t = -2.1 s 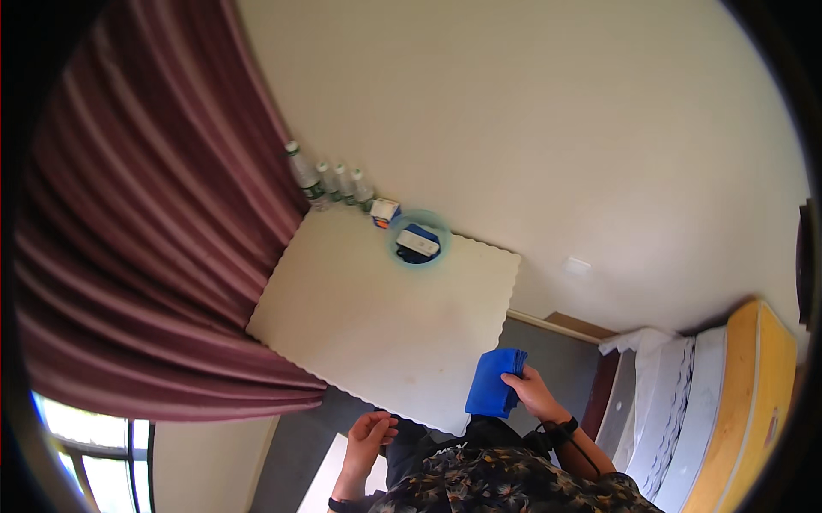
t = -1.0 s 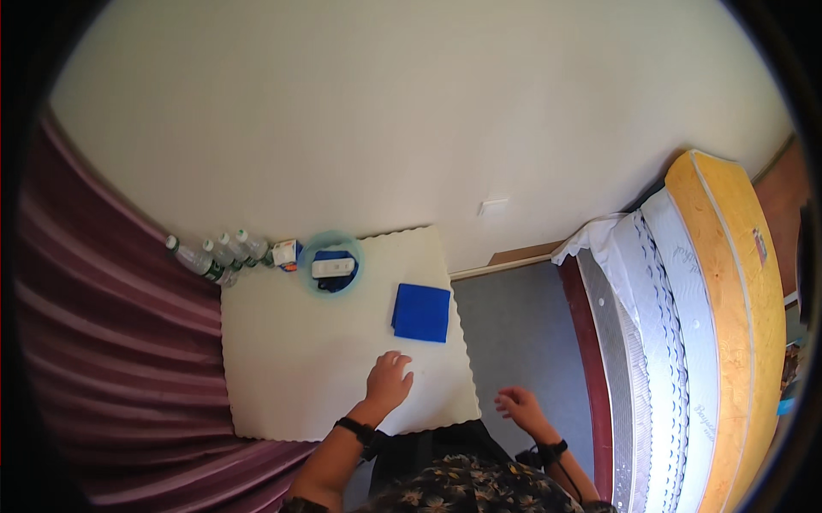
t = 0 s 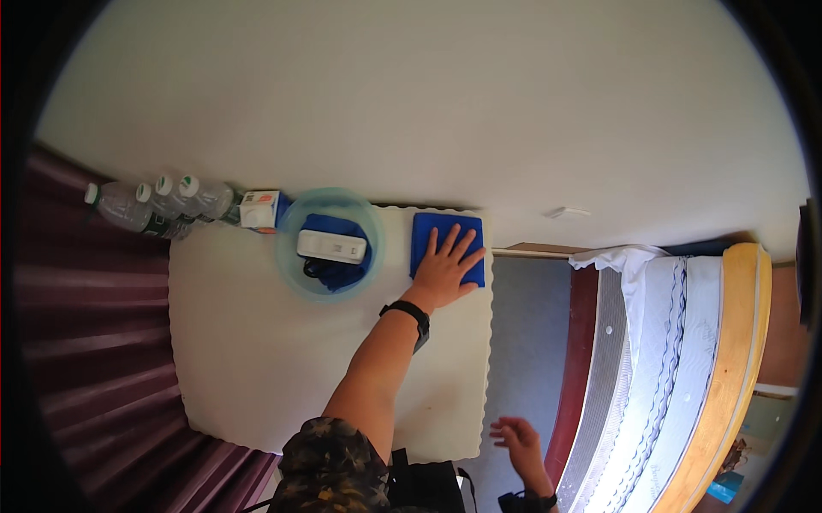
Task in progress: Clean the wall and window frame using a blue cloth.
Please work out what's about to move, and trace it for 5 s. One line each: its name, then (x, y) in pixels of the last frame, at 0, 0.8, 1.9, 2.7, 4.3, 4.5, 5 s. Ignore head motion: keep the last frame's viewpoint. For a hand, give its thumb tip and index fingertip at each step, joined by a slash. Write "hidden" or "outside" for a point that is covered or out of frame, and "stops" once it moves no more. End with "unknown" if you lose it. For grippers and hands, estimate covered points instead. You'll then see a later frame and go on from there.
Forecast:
folded blue cloth: (447, 249) (379, 341) stops
left hand: (474, 284)/(482, 248) (402, 382)/(416, 347) (481, 458)/(487, 459) outside outside (477, 477)/(476, 464) (474, 472)/(480, 476)
right hand: (504, 429)/(501, 421) (378, 260)/(381, 262) (498, 297)/(477, 292) (608, 287)/(596, 278) (567, 328)/(561, 318) (549, 348)/(538, 337) (531, 345)/(519, 339)

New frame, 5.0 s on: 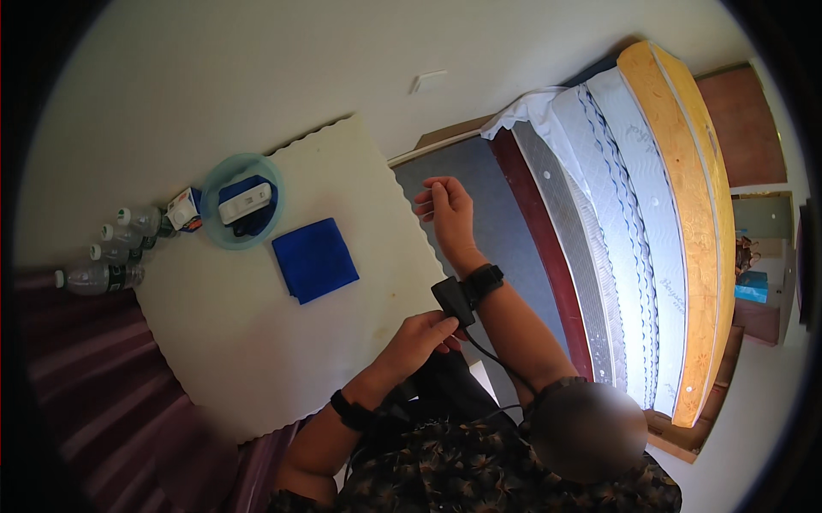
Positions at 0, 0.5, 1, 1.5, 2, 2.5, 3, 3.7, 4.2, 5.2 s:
folded blue cloth: (315, 260) (315, 260) (315, 260) (315, 260) (315, 260) (312, 258) (351, 160) (404, 289) (292, 320) (255, 195)
light blue plastic basin with contents: (243, 201) (243, 201) (243, 201) (243, 201) (243, 201) (243, 201) (243, 201) (243, 201) (243, 204) (359, 159)
left hand: (451, 320)/(464, 327) (443, 330)/(447, 325) (492, 402)/(504, 387) (523, 433)/(522, 433) (454, 304)/(452, 291) (340, 277)/(330, 250) (379, 180)/(372, 149) (424, 319)/(424, 287) (324, 335)/(309, 311) (292, 196)/(268, 171)
right hand: (435, 184)/(423, 185) (438, 185)/(423, 186) (494, 168)/(485, 169) (524, 144)/(514, 144) (446, 197)/(439, 197) (423, 263)/(421, 263) (441, 297)/(437, 295) (418, 223)/(413, 224) (280, 199)/(290, 193) (397, 167)/(395, 160)

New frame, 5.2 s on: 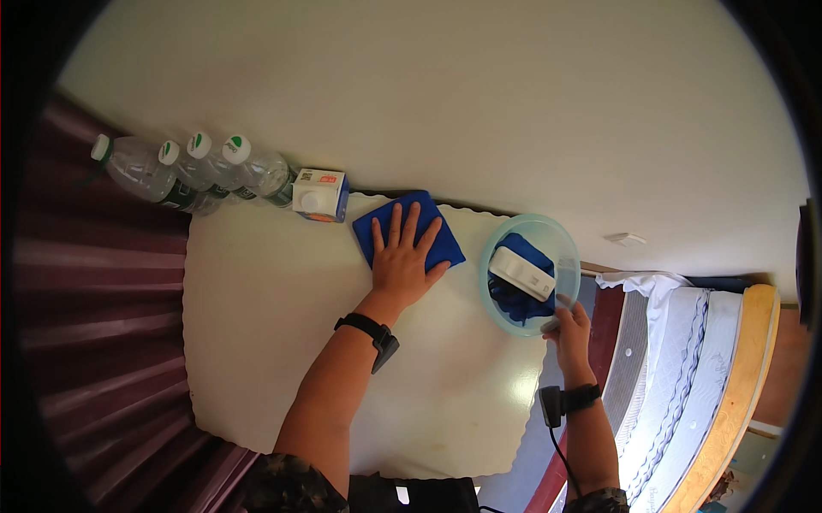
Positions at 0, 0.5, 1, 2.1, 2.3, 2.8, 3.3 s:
folded blue cloth: (408, 236) (373, 260) (339, 284) (341, 229) (344, 223) (330, 229) hidden
light blue plastic basin with contents: (529, 274) (522, 258) (532, 262) stops
small white and blue carton: (320, 195) (320, 195) (320, 195) (430, 301) (426, 297) (422, 245) (420, 232)
right hand: (558, 308)/(556, 296) (547, 297)/(543, 290) (495, 264)/(500, 241) (433, 328)/(465, 287) (432, 325)/(461, 282) (432, 272)/(448, 221) (462, 312)/(469, 301)

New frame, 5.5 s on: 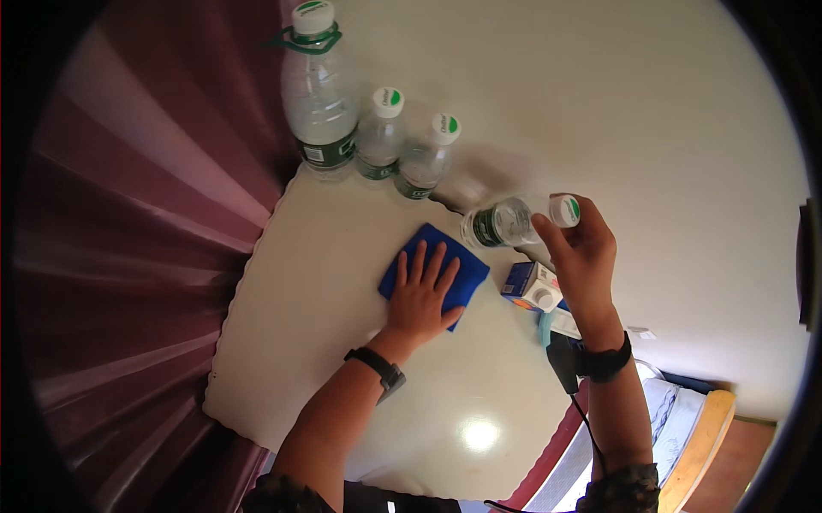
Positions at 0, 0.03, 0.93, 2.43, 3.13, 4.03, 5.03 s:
folded blue cloth: (433, 276) (434, 269) (440, 244) (397, 307) (406, 296) (413, 218) (370, 264)
small clear water bottle: (514, 222) (520, 226) (543, 246) stops
small clear water bottle: (425, 159) (425, 159) (425, 159) (529, 219) stops
small clear water bottle: (380, 136) (380, 136) (380, 136) (380, 136) (380, 136) (501, 191) (499, 196)
left hand: (461, 309)/(458, 261) (463, 302)/(459, 254) (467, 272)/(459, 226) (424, 337)/(420, 292) (433, 329)/(428, 283) (447, 247)/(447, 207) (404, 292)/(399, 251)
right hand: (535, 216)/(550, 207) (544, 222)/(558, 213) (569, 246)/(578, 232) (547, 229)/(565, 215) (398, 134)/(418, 91) (515, 180)/(538, 160) (412, 149)/(447, 99)

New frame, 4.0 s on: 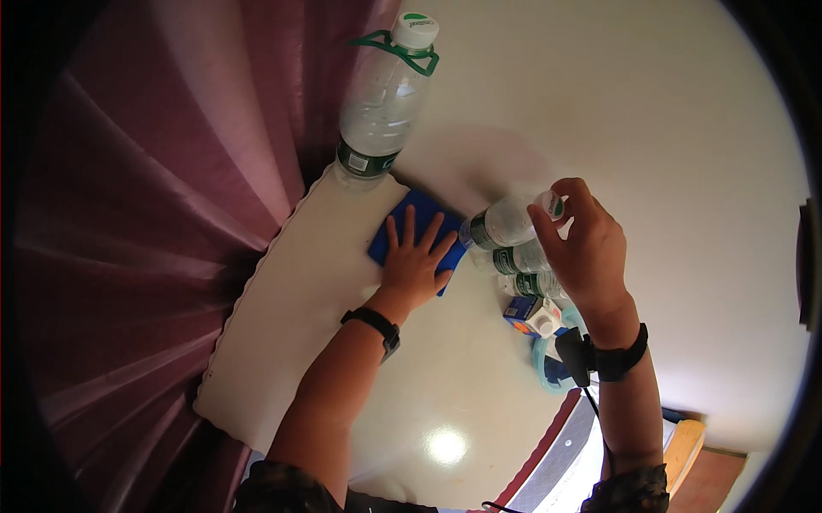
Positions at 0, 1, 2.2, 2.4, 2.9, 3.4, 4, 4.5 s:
folded blue cloth: (419, 240) (373, 279) (372, 202) (337, 195) (316, 253) (328, 274) (334, 217) (473, 359)
small clear water bottle: (507, 222) (491, 197) stops
large water bottle with green handle: (383, 106) (383, 106) (522, 400) (509, 364) (469, 162) (469, 149) (498, 194) (498, 194)
left hand: (448, 270)/(452, 232) (403, 309)/(404, 269) (402, 225)/(401, 186) (369, 212)/(362, 174) (349, 279)/(344, 236) (356, 318)/(355, 265) (361, 242)/(353, 197) (480, 385)/(497, 353)
right hand: (536, 212)/(559, 198) (463, 172)/(498, 135) (563, 430)/(592, 374) (547, 390)/(575, 327) (504, 146)/(520, 126) (500, 132)/(520, 111) (481, 438)/(490, 418) (494, 506)/(501, 495)

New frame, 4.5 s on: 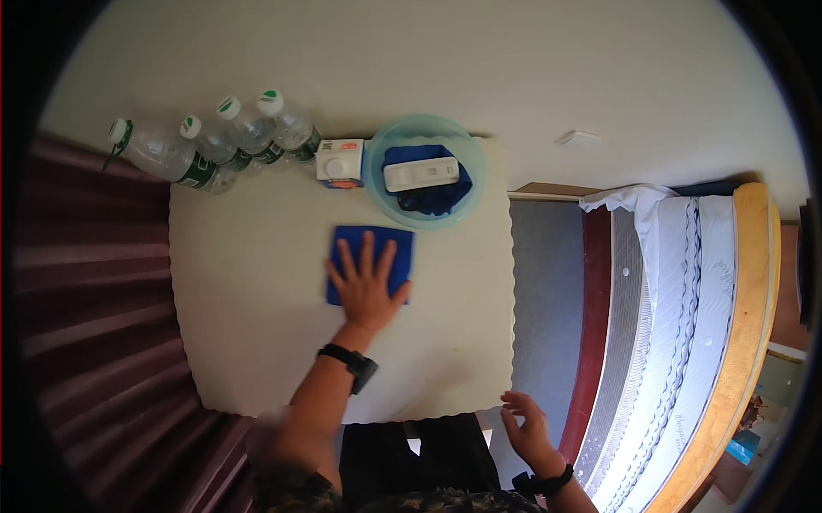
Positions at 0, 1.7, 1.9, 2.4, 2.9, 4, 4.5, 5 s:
folded blue cloth: (370, 265) (244, 347) (341, 318) (486, 371) (289, 342) (393, 392) (503, 387) (450, 379)
left hand: (405, 285)/(391, 243) (270, 345)/(240, 325) (375, 328)/(354, 294) (499, 400)/(515, 368) (323, 357)/(301, 325) (411, 419)/(418, 391) (507, 408)/(520, 399) (421, 383)/(445, 369)
right hand: (501, 415)/(505, 397) (451, 362)/(451, 352) (523, 357)/(523, 350) (558, 381)/(558, 374) (517, 364)/(515, 356) (522, 385)/(520, 379) (557, 401)/(555, 396) (548, 391)/(544, 382)

